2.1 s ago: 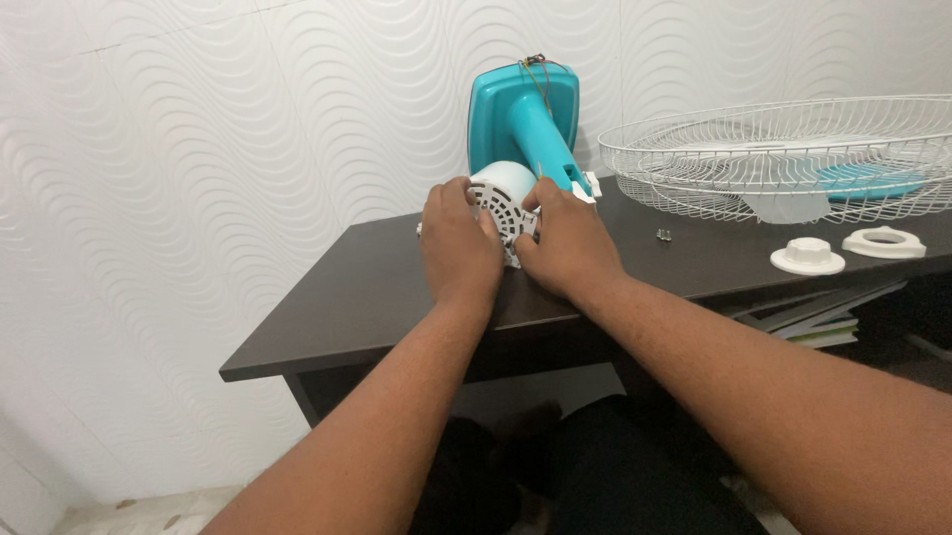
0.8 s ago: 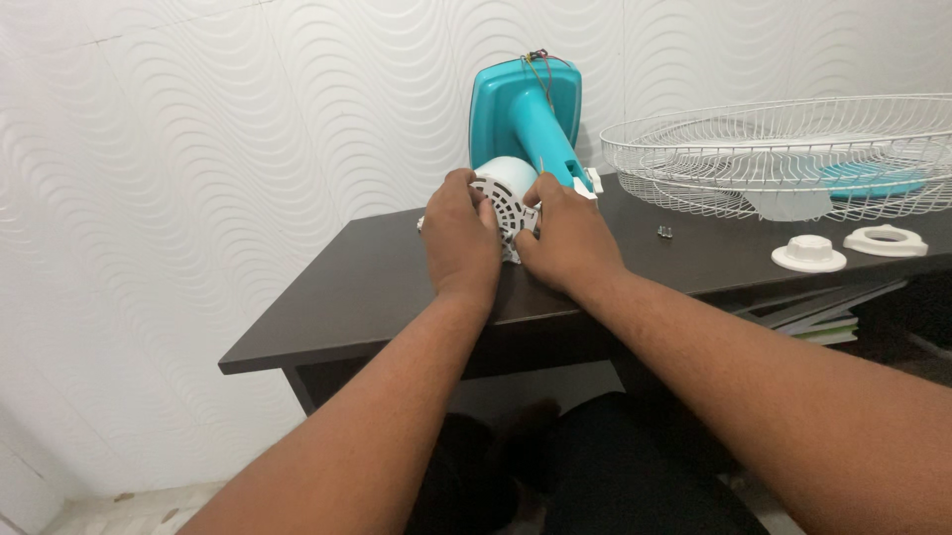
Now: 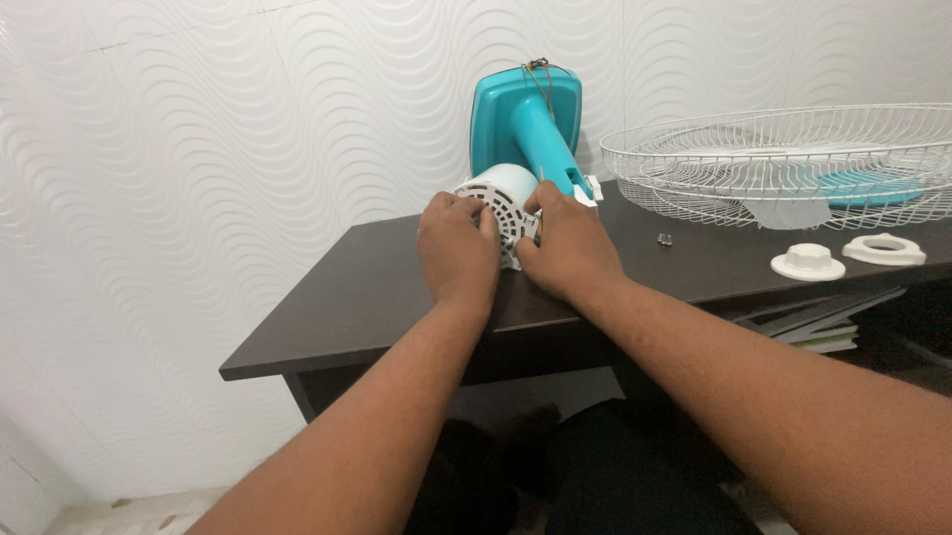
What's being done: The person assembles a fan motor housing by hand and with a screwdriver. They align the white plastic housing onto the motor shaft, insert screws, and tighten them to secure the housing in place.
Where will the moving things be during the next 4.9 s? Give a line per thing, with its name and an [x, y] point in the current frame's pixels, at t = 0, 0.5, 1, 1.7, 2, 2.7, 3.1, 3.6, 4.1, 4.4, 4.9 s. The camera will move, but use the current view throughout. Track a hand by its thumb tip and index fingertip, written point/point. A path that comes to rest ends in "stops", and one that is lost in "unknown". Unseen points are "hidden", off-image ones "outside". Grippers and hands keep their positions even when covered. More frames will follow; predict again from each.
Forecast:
left hand: [485, 211]/[480, 210] [486, 215]/[458, 178] [487, 211]/[462, 180] [487, 211]/[462, 180] [485, 205]/[456, 181] [485, 212]/[465, 177] stops

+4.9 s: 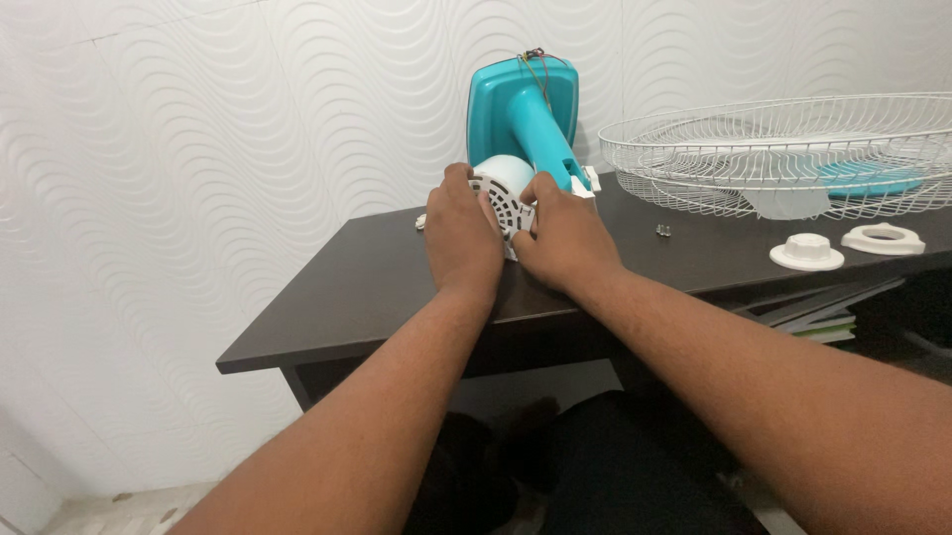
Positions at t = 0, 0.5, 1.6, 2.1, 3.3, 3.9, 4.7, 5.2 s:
left hand: [487, 194]/[463, 170] [484, 196]/[471, 179] [485, 200]/[477, 198] [485, 198]/[475, 201] [491, 194]/[485, 197] [499, 200]/[501, 200] [511, 213]/[512, 214] [494, 229]/[488, 226]
right hand: [523, 235]/[531, 200] [523, 235]/[533, 199] [523, 234]/[533, 198] [524, 233]/[532, 197] [529, 194]/[527, 178] [511, 207]/[516, 199] [517, 216]/[523, 209] [522, 217]/[530, 212]

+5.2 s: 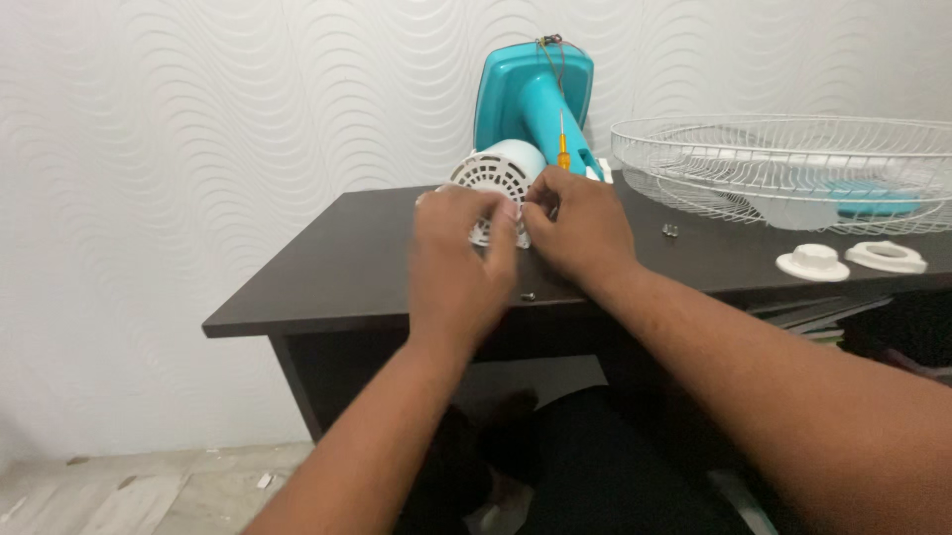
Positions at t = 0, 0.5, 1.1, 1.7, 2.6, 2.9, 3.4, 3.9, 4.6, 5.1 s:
yellow-handled screwdriver: [564, 153] [559, 155] [477, 232] [474, 258] [494, 257] [502, 257] stops
left hand: [505, 216]/[499, 213] [533, 298]/[536, 293] [417, 219]/[416, 212] [472, 221]/[461, 210] [472, 248]/[463, 207] [474, 248]/[457, 205] [485, 254]/[481, 217] [484, 247]/[481, 218] [486, 245]/[484, 223] [485, 248]/[484, 226]
right hand: [531, 208]/[539, 204] [529, 203]/[534, 202] [489, 251]/[500, 226] [494, 262]/[499, 247] [482, 257]/[482, 240] [483, 256]/[488, 244] [519, 223]/[521, 214] [652, 245]/[653, 235] [642, 256]/[647, 246] [652, 259]/[695, 225]

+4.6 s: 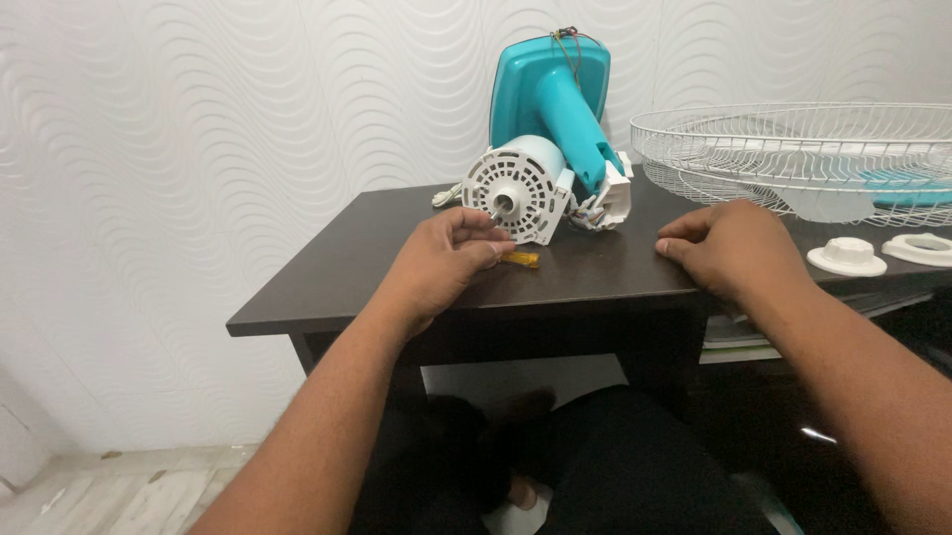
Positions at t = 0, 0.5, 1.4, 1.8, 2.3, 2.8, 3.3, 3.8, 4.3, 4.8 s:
left hand: [498, 243]/[496, 221] [496, 247]/[496, 224] [500, 247]/[496, 227] [499, 246]/[496, 226] [496, 246]/[496, 225] [488, 250]/[477, 228] [532, 280]/[496, 231] [511, 297]/[494, 253] [514, 288]/[500, 243] [518, 276]/[470, 209]
right hand: [661, 250]/[666, 240] [671, 253]/[716, 217] [621, 265]/[664, 287] [645, 246]/[676, 269] [651, 248]/[678, 253] [616, 284]/[651, 298] [436, 314]/[453, 296] [465, 286]/[488, 251] [474, 290]/[497, 296] [518, 269]/[528, 267]

